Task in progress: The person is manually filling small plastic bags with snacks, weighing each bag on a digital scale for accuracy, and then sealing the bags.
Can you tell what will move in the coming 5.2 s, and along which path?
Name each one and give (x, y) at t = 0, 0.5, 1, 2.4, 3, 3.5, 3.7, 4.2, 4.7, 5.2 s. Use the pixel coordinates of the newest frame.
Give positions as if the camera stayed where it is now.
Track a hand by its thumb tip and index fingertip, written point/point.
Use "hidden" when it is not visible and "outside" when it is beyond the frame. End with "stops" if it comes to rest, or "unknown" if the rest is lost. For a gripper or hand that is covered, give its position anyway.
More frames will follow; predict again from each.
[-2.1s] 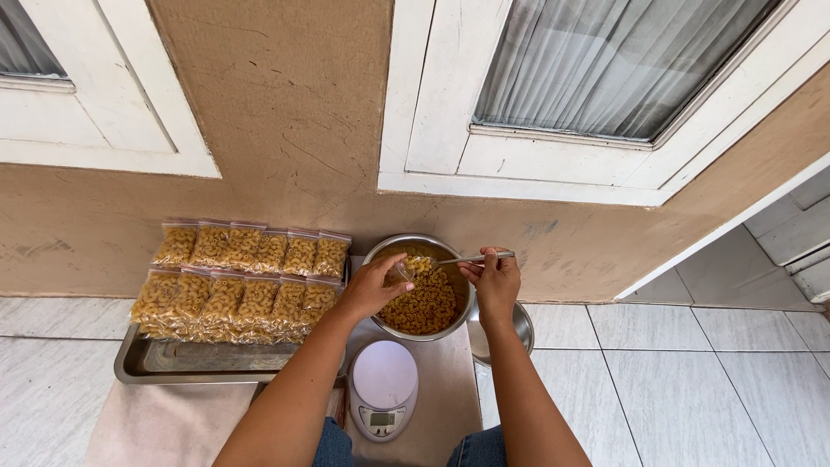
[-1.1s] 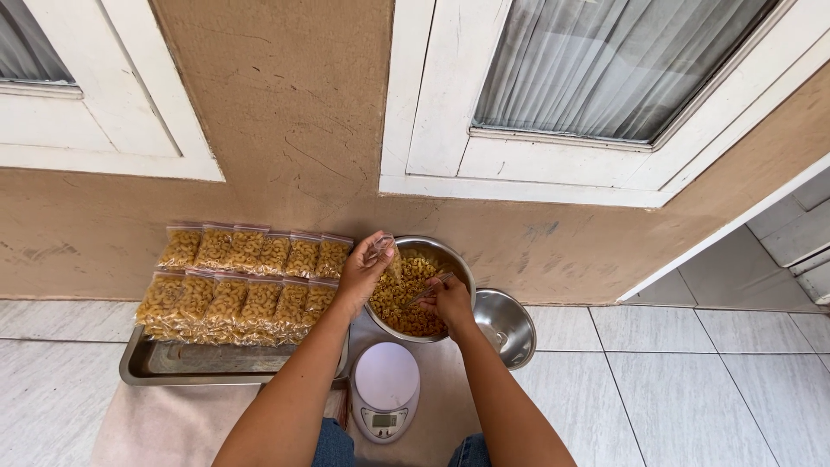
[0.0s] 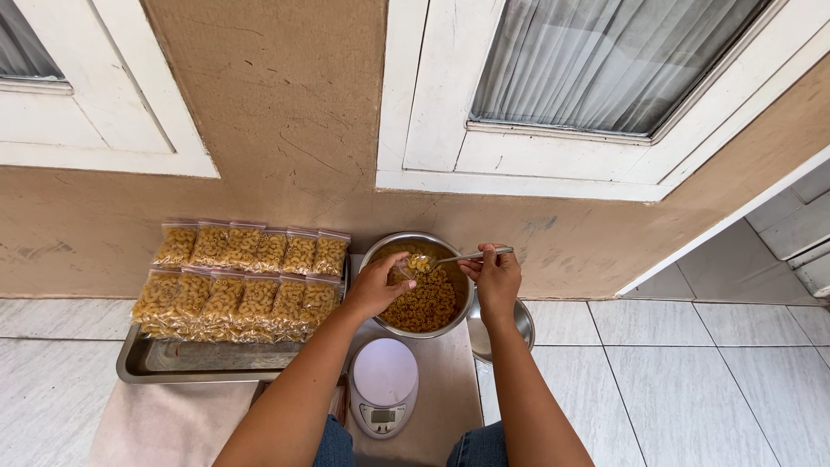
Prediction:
metal spoon: (463, 258) (463, 250) (468, 258) (490, 347) (485, 350) (445, 350) (447, 327) (447, 277) (459, 266) (487, 276)
small clear zip bag of snacks: (401, 272) (404, 270) (395, 270) (407, 366) (398, 372) (406, 366) (394, 369) (394, 292) (391, 281) (402, 314)
left hand: (413, 283)/(405, 252) (410, 281)/(404, 257) (408, 270)/(401, 248) (406, 375)/(404, 343) (387, 367)/(380, 334) (412, 381)/(409, 353) (414, 367)/(405, 352) (409, 301)/(399, 278) (398, 292)/(390, 269) (413, 325)/(403, 301)
right hand: (494, 247)/(482, 248) (494, 242)/(481, 244) (503, 249)/(488, 250) (501, 327)/(494, 331) (500, 330)/(493, 332) (466, 324)/(458, 327) (471, 306)/(459, 308) (480, 266)/(466, 269) (493, 258)/(483, 258) (519, 270)/(506, 269)

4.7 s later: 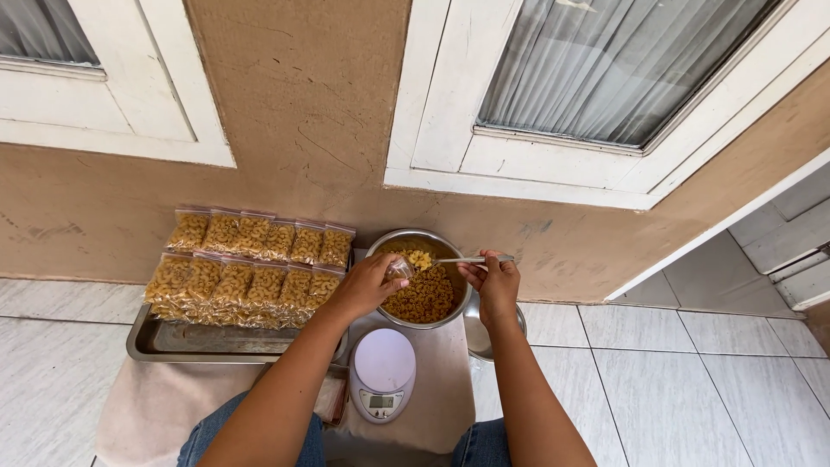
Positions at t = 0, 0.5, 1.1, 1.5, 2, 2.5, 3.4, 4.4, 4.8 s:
metal spoon: (462, 259) (495, 277) (516, 329) (516, 334) (506, 339) (471, 328) (460, 268) (534, 314) (535, 321)
small clear zip bag of snacks: (398, 270) (407, 301) (407, 347) (394, 354) (404, 354) (399, 336) (391, 285) (399, 352) (394, 354)
left hand: (404, 280)/(396, 259) (418, 311)/(408, 290) (411, 364)/(408, 337) (398, 345)/(394, 322) (414, 379)/(412, 333) (415, 350)/(406, 326) (401, 301)/(392, 273) (404, 352)/(400, 325) (388, 342)/(385, 318)
right hand: (494, 253)/(484, 253) (519, 263)/(507, 263) (524, 294)/(514, 293) (524, 294)/(513, 295) (515, 299)/(505, 300) (489, 283)/(478, 285) (494, 257)/(484, 257) (547, 285)/(537, 284) (546, 288)/(536, 287)

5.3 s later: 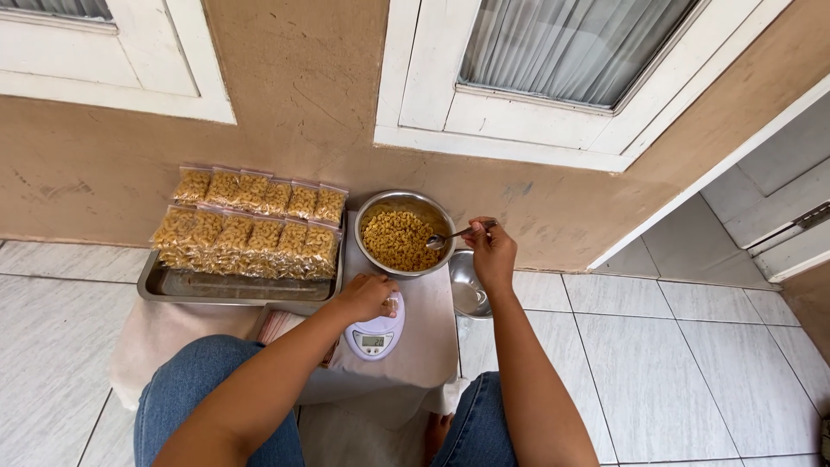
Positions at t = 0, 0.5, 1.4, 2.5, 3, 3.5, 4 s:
metal spoon: (460, 233) (434, 231) (443, 191) stops
small clear zip bag of snacks: (388, 304) (377, 230) (376, 197) (385, 206) (385, 215) (387, 217) (391, 219)
left hand: (393, 315)/(393, 292) (380, 215)/(390, 201) (387, 197)/(382, 174) (384, 197)/(384, 192) (388, 203)/(388, 198) stops
right hand: (479, 222)/(471, 223) (437, 230)/(439, 234) (376, 213)/(376, 215) (385, 198)/(389, 199) (391, 201)/(394, 201) stops

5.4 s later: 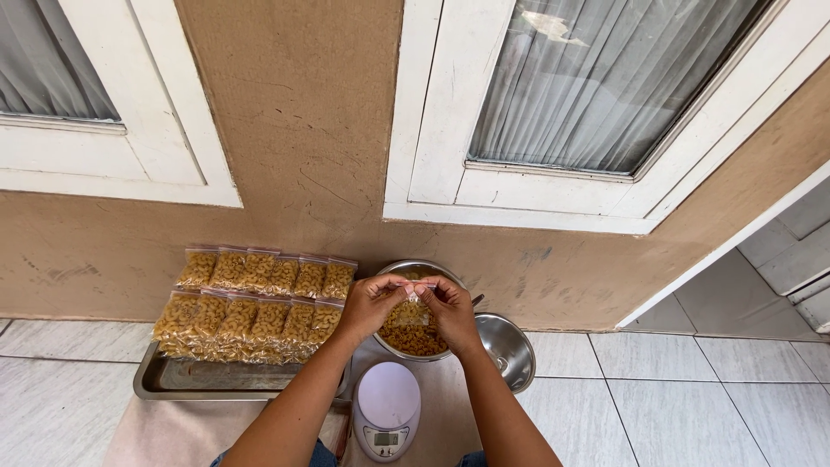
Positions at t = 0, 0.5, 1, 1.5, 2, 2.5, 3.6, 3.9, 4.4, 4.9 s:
small clear zip bag of snacks: (410, 305) (410, 304) (410, 304) (409, 305) (418, 296) (407, 294) (282, 264) (266, 265) (277, 260) (287, 271)
left hand: (411, 292)/(410, 286) (402, 288)/(409, 287) (401, 286)/(406, 285) (399, 287)/(403, 285) (408, 293)/(404, 273) (407, 299)/(399, 301) (249, 268)/(233, 262) (231, 274)/(232, 267) (253, 291)/(258, 284) (248, 292)/(251, 281)
right hand: (417, 286)/(414, 287) (422, 287)/(420, 286) (423, 288)/(424, 285) (429, 289)/(425, 286) (440, 285)/(435, 279) (404, 303)/(409, 304) (275, 261)/(298, 259) (260, 271)/(269, 256) (271, 287)/(260, 265) (298, 347)/(287, 354)

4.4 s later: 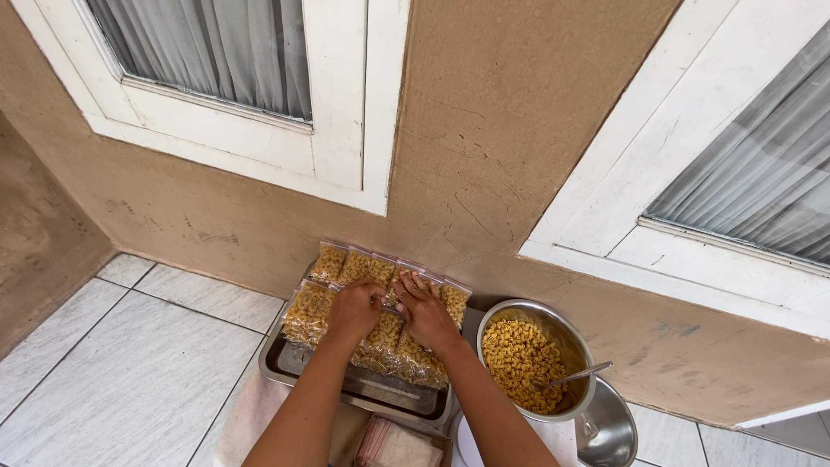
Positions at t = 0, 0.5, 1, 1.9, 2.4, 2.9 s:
empty clear zip bag: hidden hidden outside (561, 346) (551, 346) (551, 346)
left hand: (378, 303)/(382, 297) (381, 308)/(385, 297) (406, 322)/(410, 310) (555, 351)/(547, 347) (548, 346)/(543, 347) (543, 353)/(539, 357)
right hand: (397, 305)/(391, 280) (422, 380)/(412, 384) (440, 462)/(435, 461) (551, 372)/(562, 359) (556, 355)/(550, 353) (569, 361)/(557, 357)

